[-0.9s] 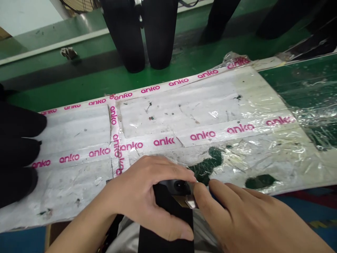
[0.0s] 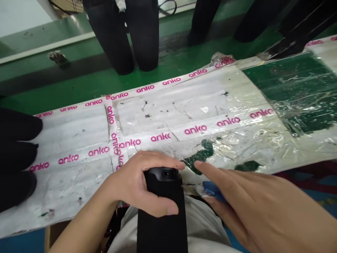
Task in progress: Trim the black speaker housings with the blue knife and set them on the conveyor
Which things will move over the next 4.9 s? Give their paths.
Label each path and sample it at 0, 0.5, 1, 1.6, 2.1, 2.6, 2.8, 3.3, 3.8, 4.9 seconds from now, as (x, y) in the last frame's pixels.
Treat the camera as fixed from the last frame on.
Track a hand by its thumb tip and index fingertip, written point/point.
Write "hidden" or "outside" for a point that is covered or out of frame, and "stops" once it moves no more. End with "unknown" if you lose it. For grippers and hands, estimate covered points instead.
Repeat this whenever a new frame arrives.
blue utility knife: (210, 188) (189, 189) (185, 185) (208, 187) (185, 187) (180, 180) (190, 186) (196, 192) (203, 198) (158, 210)
black speaker housing: (162, 207) (162, 205) (162, 198) (162, 206) (160, 205) (162, 203) (165, 211) (163, 216) (160, 215) (115, 228)
left hand: (178, 220)/(191, 171) (177, 225)/(192, 167) (179, 223)/(190, 164) (176, 216)/(188, 167) (180, 219)/(189, 166) (180, 211)/(189, 169) (182, 220)/(190, 175) (185, 218)/(190, 190) (182, 223)/(186, 182) (135, 241)/(124, 187)
right hand: (217, 185)/(196, 173) (205, 190)/(187, 183) (205, 192)/(188, 185) (223, 195)/(202, 190) (209, 195)/(190, 186) (210, 195)/(185, 181) (222, 203)/(201, 200) unknown

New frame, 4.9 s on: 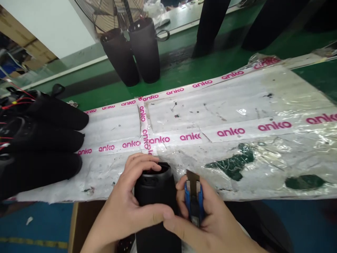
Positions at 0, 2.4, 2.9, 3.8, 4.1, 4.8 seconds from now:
blue utility knife: (194, 202) (207, 202) (221, 195) (217, 194) (215, 191) (218, 192)
black speaker housing: (156, 205) (173, 200) (191, 206) (193, 205) (196, 202) (196, 213)
left hand: (176, 221)/(162, 172) (190, 194)/(171, 155) (212, 202)/(193, 151) (210, 208)/(208, 157) (212, 201)/(214, 161) (214, 196)/(206, 163)
right hand: (165, 215)/(174, 189) (218, 197)/(198, 185) (247, 205)/(216, 180) (255, 212)/(220, 184) (247, 204)/(219, 181) (245, 196)/(222, 185)

